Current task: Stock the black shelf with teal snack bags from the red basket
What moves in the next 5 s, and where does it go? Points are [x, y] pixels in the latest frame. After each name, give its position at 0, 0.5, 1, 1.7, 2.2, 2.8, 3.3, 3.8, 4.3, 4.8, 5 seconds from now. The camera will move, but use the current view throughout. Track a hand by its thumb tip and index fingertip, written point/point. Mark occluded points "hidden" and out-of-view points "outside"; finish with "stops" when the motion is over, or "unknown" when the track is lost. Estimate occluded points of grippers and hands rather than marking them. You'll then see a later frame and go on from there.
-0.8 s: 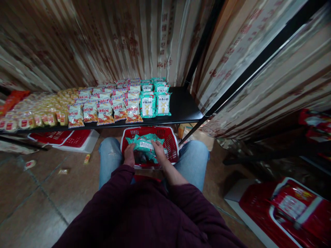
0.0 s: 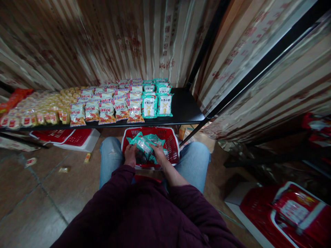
teal snack bag: [143, 145] [142, 144] [141, 144] [139, 146] [141, 149] [142, 150] [143, 148] [144, 148] [144, 148] [144, 151] [148, 149]
right hand: [150, 143]/[150, 144] [148, 145]/[150, 144] [147, 146]/[149, 145] [142, 153]/[140, 146] [146, 148]/[143, 146] [145, 148]/[144, 147] [146, 146]/[148, 147] [146, 145]/[147, 141] [150, 144]/[148, 142] [148, 151]/[146, 147] [150, 149]/[150, 145]

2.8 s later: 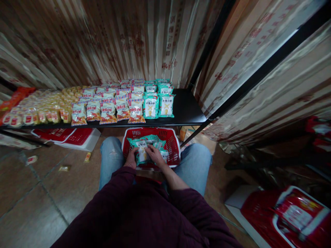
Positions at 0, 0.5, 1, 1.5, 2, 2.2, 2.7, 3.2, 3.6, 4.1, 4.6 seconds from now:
teal snack bag: [142, 151] [144, 148] [144, 148] [145, 148] [144, 152] [148, 149] [148, 147] [146, 146] [149, 148] [152, 147] [153, 141]
right hand: [145, 148]/[145, 148] [147, 146]/[149, 148] [147, 146]/[148, 142] [151, 144]/[149, 143] [148, 151]/[147, 147] [151, 149]/[150, 146] [151, 149]/[152, 143] [152, 149]/[150, 143] [153, 150]/[152, 142] [157, 149]/[155, 144] [156, 147]/[157, 139]

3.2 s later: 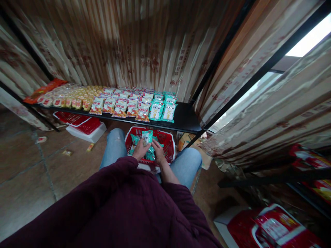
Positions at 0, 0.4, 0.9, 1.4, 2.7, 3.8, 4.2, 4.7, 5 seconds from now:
teal snack bag: [147, 141] [150, 142] [152, 142] [153, 137] [160, 115] [157, 113] stops
left hand: [149, 144]/[145, 138] [148, 145]/[147, 139] [151, 145]/[147, 141] [151, 140]/[149, 136] [154, 127]/[158, 120] [154, 122]/[158, 115] [155, 122]/[158, 116] stops
right hand: [152, 143]/[151, 139] [152, 144]/[152, 139] [155, 144]/[155, 141] [155, 142]/[157, 137] [160, 120]/[163, 117] [159, 117]/[164, 113] [159, 118]/[164, 113] [166, 116]/[168, 111] [166, 116]/[170, 111]

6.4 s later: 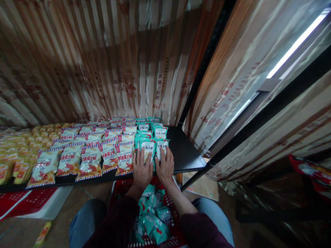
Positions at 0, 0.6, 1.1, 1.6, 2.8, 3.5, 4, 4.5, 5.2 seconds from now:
right hand: [157, 157]/[161, 148] [157, 157]/[161, 149] [158, 157]/[163, 148] [158, 154]/[165, 144] [157, 154]/[163, 145] [153, 162]/[151, 153] [151, 159]/[150, 149] stops

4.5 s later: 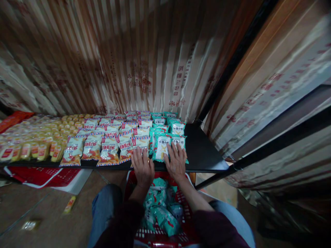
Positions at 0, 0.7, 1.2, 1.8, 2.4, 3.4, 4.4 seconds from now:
left hand: [151, 160]/[146, 150] [147, 156]/[141, 146] [150, 155]/[144, 144] [149, 156]/[140, 146] [130, 152]/[126, 143] [142, 157]/[139, 146] [164, 159]/[167, 150]

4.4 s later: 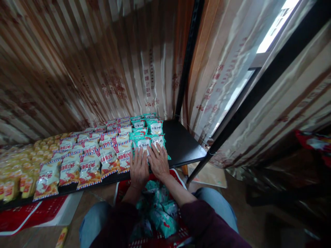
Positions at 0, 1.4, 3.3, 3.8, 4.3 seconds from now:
left hand: [146, 162]/[147, 152] [146, 163]/[145, 151] [160, 164]/[162, 153] [165, 185]/[166, 171] [150, 221]/[153, 221]
right hand: [150, 156]/[147, 147] [156, 153]/[157, 143] [170, 127]/[168, 124] [174, 155]/[173, 148] [156, 207]/[152, 205]

